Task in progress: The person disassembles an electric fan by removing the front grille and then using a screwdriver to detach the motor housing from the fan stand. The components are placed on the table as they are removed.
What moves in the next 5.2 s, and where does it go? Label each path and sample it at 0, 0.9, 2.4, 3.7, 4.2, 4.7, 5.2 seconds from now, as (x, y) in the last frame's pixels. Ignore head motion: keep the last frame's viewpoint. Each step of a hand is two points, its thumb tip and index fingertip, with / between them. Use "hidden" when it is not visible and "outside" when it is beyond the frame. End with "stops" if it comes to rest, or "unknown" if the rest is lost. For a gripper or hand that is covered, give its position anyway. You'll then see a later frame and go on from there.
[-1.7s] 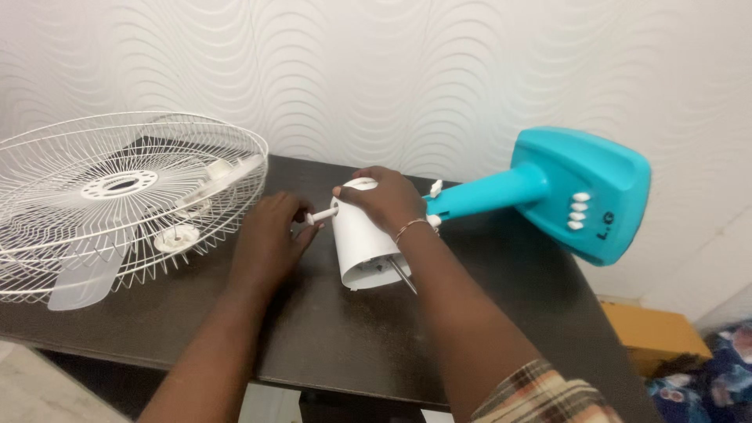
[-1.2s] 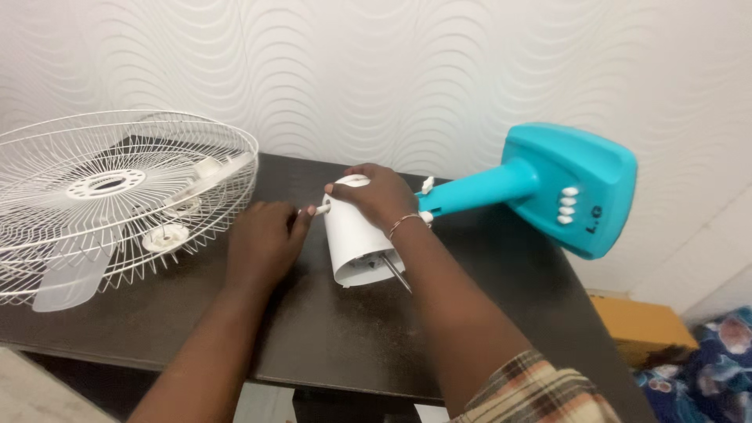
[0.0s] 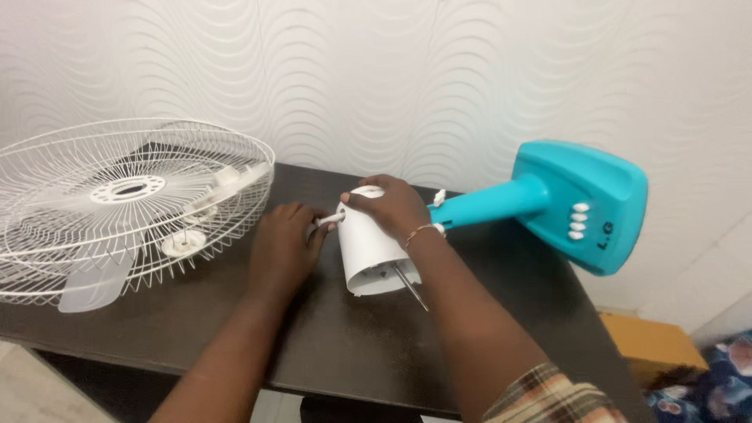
right hand: (340, 200)/(360, 187) (343, 201)/(364, 184) (446, 201)/(442, 190) (433, 199)/(425, 196) (431, 199)/(440, 189) (417, 204)/(431, 201) (426, 203)/(438, 185)

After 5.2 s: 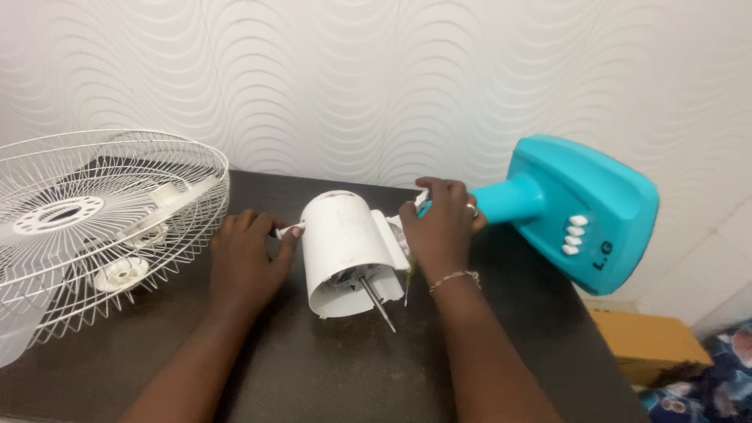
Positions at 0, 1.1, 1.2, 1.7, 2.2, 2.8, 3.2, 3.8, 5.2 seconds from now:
right hand: (407, 206)/(419, 185) (418, 204)/(405, 195) (420, 202)/(403, 194) (428, 207)/(398, 198) (419, 201)/(399, 186) (405, 204)/(403, 193) (425, 207)/(396, 192) (409, 205)/(421, 182) (415, 200)/(399, 169)

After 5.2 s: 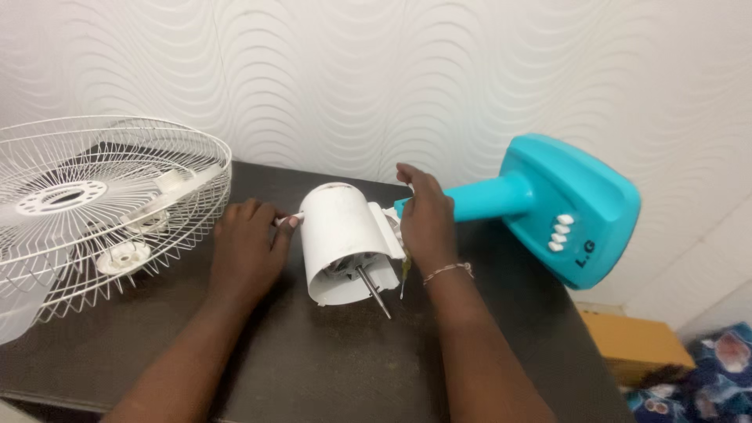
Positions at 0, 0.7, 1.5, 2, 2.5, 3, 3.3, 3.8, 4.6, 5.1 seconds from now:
white motor housing: (344, 242) (334, 247) (334, 247) (333, 254) (337, 252) (347, 247) stops
white wing screw: (410, 188) (345, 183) (247, 239) (245, 252) hidden hidden hidden hidden hidden hidden
left hand: (295, 222)/(281, 221) (281, 213)/(269, 199) (238, 253)/(226, 266) (254, 258)/(227, 246) (303, 226)/(295, 219) (303, 223)/(296, 225) (299, 223)/(293, 221) (299, 231)/(288, 221) (297, 234)/(289, 220) (292, 217)/(286, 236)
right hand: (414, 195)/(399, 165) (351, 192)/(342, 148) (314, 227)/(314, 216) (300, 203)/(310, 196) (306, 210)/(303, 205) (307, 220)/(337, 176) (310, 224)/(338, 191) (314, 221)/(336, 195) (312, 217)/(333, 197) (313, 214)/(334, 197)

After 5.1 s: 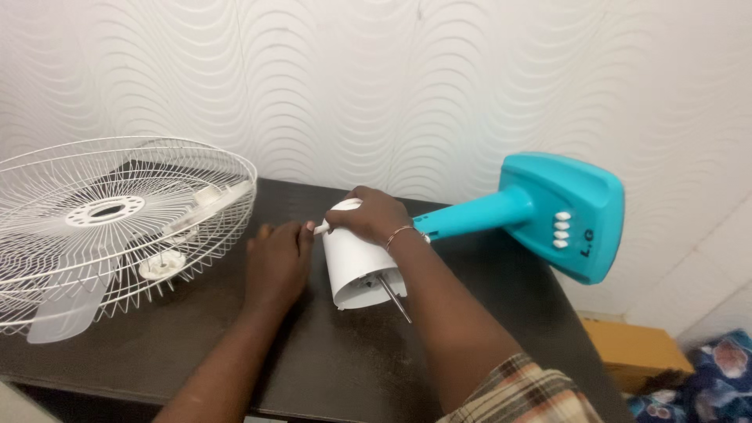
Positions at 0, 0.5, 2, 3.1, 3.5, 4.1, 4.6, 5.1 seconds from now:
teal fan stand with motor: (513, 207) (528, 212) (511, 208) (513, 212) (509, 213) (515, 214) (513, 214) (509, 212)
white motor housing: (361, 255) (366, 258) (358, 255) (357, 253) (348, 244) (345, 235) stops
left hand: (311, 228)/(304, 246) (323, 233)/(317, 240) (313, 239)/(311, 210) (359, 285)/(313, 212) (330, 238)/(306, 211) (309, 215)/(294, 222) (324, 262)/(294, 212) (307, 245)/(296, 209)
right hand: (330, 225)/(347, 209) (328, 223)/(341, 207) (316, 222)/(329, 203) (392, 268)/(387, 227) (376, 276)/(378, 230) (377, 244)/(386, 233) (377, 234)/(385, 224) (374, 243)/(385, 228)

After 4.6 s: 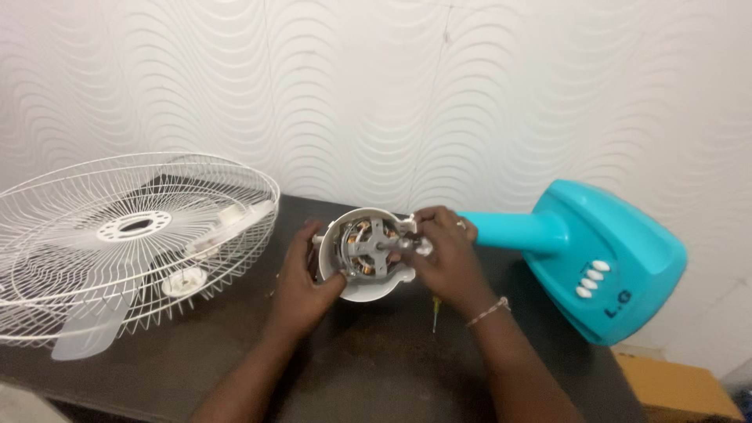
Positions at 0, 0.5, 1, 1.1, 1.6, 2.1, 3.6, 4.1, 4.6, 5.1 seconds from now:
teal fan stand with motor: (545, 236) (541, 234) (536, 235) (536, 235) (535, 234) (540, 237) (531, 228) stops
left hand: (342, 277)/(313, 225) (325, 260)/(315, 222) (316, 238)/(314, 221) (316, 236)/(313, 219) (318, 237)/(311, 218) (348, 253)/(321, 220) (349, 266)/(320, 227) (347, 275)/(309, 225) (342, 276)/(363, 235) (353, 276)/(323, 231)
right hand: (397, 251)/(405, 240) (393, 261)/(406, 244) (392, 271)/(402, 253) (390, 270)/(399, 248) (403, 257)/(415, 295) (361, 290)/(399, 285) (365, 283)/(375, 287) (355, 286)/(374, 302) (360, 294)/(374, 298) (365, 289)/(378, 298)

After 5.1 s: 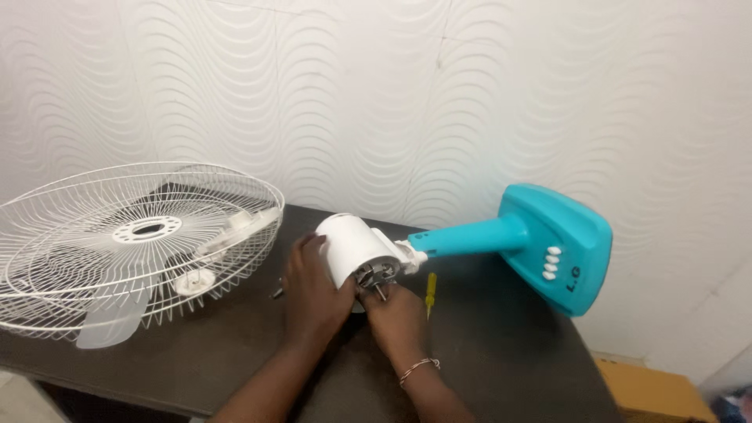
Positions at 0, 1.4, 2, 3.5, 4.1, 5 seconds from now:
teal fan stand with motor: (511, 236) (509, 234) (515, 234) (510, 229) (505, 227) (499, 223)
white motor housing: (356, 251) (371, 252) (374, 246) (365, 242) (367, 247) (361, 245)
left hand: (348, 277)/(321, 235) (381, 305)/(350, 213) (362, 290)/(338, 203) (368, 290)/(318, 223) (319, 220)/(346, 233) (309, 223)/(340, 225)
right hand: (359, 290)/(371, 299) (373, 290)/(385, 297) (364, 287)/(386, 309) (375, 280)/(380, 290) (376, 286)/(381, 290) (378, 294)/(381, 296)

